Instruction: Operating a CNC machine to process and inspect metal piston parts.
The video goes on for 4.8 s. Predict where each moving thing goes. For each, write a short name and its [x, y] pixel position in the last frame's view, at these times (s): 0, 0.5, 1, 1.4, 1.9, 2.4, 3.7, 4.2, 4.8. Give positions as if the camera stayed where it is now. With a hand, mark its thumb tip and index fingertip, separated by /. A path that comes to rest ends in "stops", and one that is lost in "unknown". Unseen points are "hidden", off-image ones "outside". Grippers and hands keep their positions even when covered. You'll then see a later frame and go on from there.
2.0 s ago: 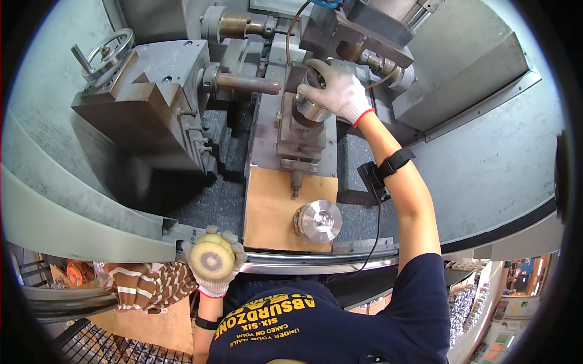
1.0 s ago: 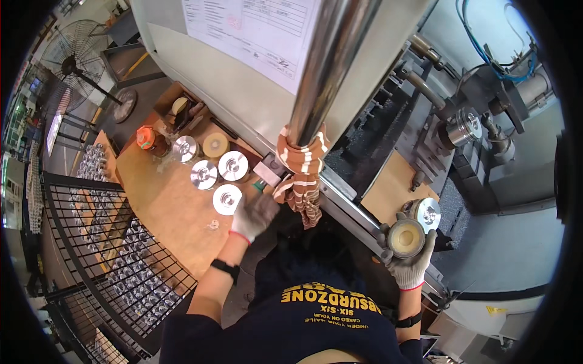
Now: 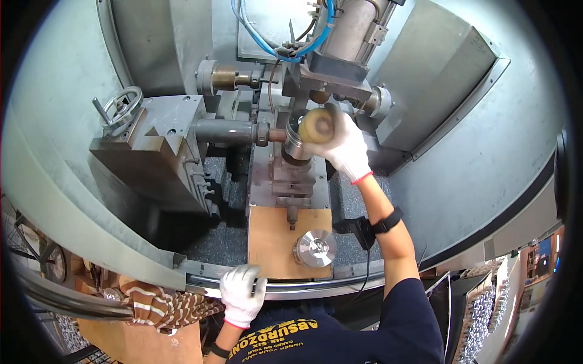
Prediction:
yellow round pressure cap: [318, 126] [309, 113] [300, 103] stops
aluminium piston: [315, 248] [315, 248] [315, 248] [321, 251] [334, 289] outside hidden hidden outside
left hand: [263, 279]/[258, 270] [263, 274]/[257, 266] [268, 277]/[262, 257] [312, 260]/[306, 222] [331, 291]/[289, 256] outside unknown
right hand: [307, 143]/[332, 105] [298, 129]/[317, 99] [386, 287]/[385, 283] [514, 252]/[510, 252] [467, 288]/[461, 288] [294, 340]/[292, 341] outside unknown

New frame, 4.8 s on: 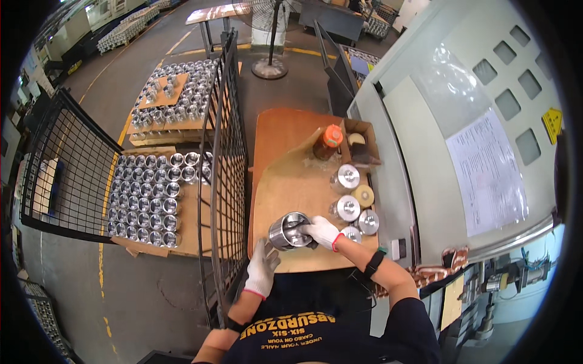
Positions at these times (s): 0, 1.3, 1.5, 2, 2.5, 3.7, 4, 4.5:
aluminium piston: [291, 231] [279, 122] stops
aluminium piston: [351, 237] [351, 237] [351, 237] [336, 246] [351, 299] [462, 290] stops
left hand: [258, 239]/[265, 239] [270, 249]/[272, 244] [278, 261]/[279, 255] [278, 281]/[280, 271] [338, 282]/[347, 278] [414, 298]/[415, 291] [418, 291]/[418, 282] [326, 348]/[340, 348]
right hand: [299, 228]/[300, 234] [276, 227]/[275, 223] [317, 262]/[323, 245] [326, 247]/[345, 235] [338, 318]/[372, 282] [457, 295]/[469, 294] [400, 354]/[412, 351] outside

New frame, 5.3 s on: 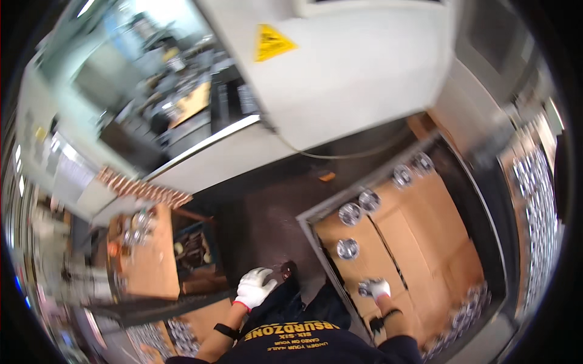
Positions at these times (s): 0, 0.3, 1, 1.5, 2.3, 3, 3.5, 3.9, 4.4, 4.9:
aluminium piston: [368, 288] [394, 261] [153, 274] [144, 258] [150, 236] stops
aluminium piston: [346, 248] [346, 248] hidden hidden hidden [341, 242] [355, 249] [363, 239] [241, 264] [171, 283]
left hand: [275, 282]/[270, 272] [264, 278]/[260, 271] [162, 269]/[164, 257] [150, 258]/[154, 258] [176, 269]/[177, 270] [212, 277]/[209, 269] [249, 294]/[244, 286] [234, 307]/[227, 303] [220, 273]/[229, 265] [155, 287]/[160, 275]
right hand: [372, 277]/[366, 279] [387, 266]/[391, 264] [152, 258]/[155, 258] [144, 239]/[154, 254] [165, 244]/[154, 233] [334, 239]/[340, 238] [344, 255]/[353, 247] [359, 243]/[359, 234] [247, 268]/[249, 252] [167, 271]/[169, 271]

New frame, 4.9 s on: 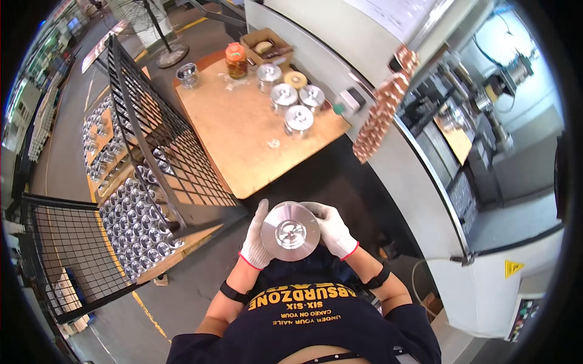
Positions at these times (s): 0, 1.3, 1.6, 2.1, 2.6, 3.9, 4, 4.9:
yellow round pressure cap: [491, 92] [491, 92] [491, 92] [491, 92] [491, 92] [481, 111] [480, 110] [481, 224]
aluminium piston: [480, 99] [480, 99] [480, 99] [480, 99] [480, 99] [480, 99] [480, 99] [473, 147]
aluminium piston: [291, 231] [242, 83] stops
left hand: [262, 202]/[289, 206] [264, 178]/[253, 179] [268, 200]/[258, 199] [256, 234]/[252, 232] [308, 247]/[300, 242] [453, 101]/[448, 109] [456, 103]/[452, 108] [473, 153]/[481, 138]
right hand: [304, 216]/[296, 207] [243, 101]/[235, 79] [277, 167]/[274, 155] [338, 249]/[342, 257] [362, 287]/[359, 285] [482, 103]/[497, 112] [481, 102]/[496, 112] [479, 222]/[485, 223]

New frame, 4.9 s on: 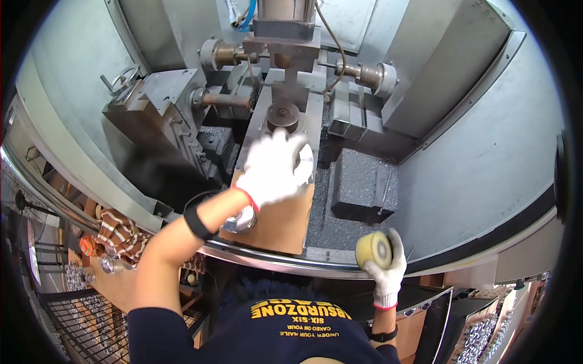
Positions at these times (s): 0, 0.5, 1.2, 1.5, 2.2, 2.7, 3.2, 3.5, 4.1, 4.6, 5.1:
yellow round pressure cap: [374, 251] [328, 268] [218, 282] [207, 286] [185, 274] [185, 223] [184, 225] [183, 226] [184, 227] [197, 232] [264, 259]
aluminium piston: [297, 164] [282, 222] stops
aluminium piston: [239, 217] [239, 217] [239, 217] [239, 217] [239, 217] [239, 217] [247, 162] [278, 104] [280, 106] [284, 109] [284, 109]
air blow gun with hose: [390, 273] [390, 273] [397, 275] [408, 263] [380, 256] [385, 279] stops
left hand: [298, 178]/[301, 142] [292, 247]/[291, 214] [207, 259]/[230, 271] [195, 262]/[219, 273] [166, 250]/[197, 255] [168, 210]/[188, 207] [168, 215]/[189, 206] [166, 215]/[186, 206] [166, 216]/[187, 206] [179, 221]/[203, 214] [158, 256]/[170, 250]
right hand: [363, 262]/[390, 231] [304, 285]/[345, 243] [391, 275]/[397, 274] [381, 257]/[403, 241] [370, 253]/[386, 250] [244, 243]/[257, 210] [245, 169]/[268, 133] [275, 106]/[291, 77] [269, 101]/[280, 80] [213, 234]/[207, 185] [289, 241]/[254, 241]

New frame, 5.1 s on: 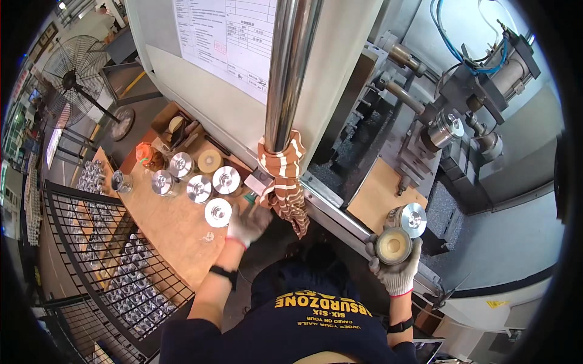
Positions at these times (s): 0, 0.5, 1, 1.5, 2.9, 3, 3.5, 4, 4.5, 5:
yellow round pressure cap: [394, 246] [418, 229] [456, 115] [456, 117] [456, 117] [456, 117] [456, 117] hidden hidden hidden
aluminium piston: [409, 220] [409, 220] [409, 220] [409, 220] [367, 320] [323, 330] [200, 301] [140, 205] [130, 199] [130, 199]
left hand: [240, 200]/[256, 199] [279, 234]/[284, 239] [368, 217]/[368, 209] [361, 217]/[359, 207] [351, 333]/[344, 274] [320, 341]/[303, 288] [217, 307]/[186, 292] [193, 294]/[184, 292] [183, 275]/[179, 278] [179, 276]/[176, 270]
right hand: [421, 237]/[389, 227] [428, 239]/[421, 208] [447, 119]/[462, 111] [427, 241]/[435, 233] [401, 286]/[399, 299] [375, 281]/[369, 293] [197, 290]/[199, 287] [143, 213]/[142, 210] [160, 211]/[147, 195] [168, 198]/[159, 182]

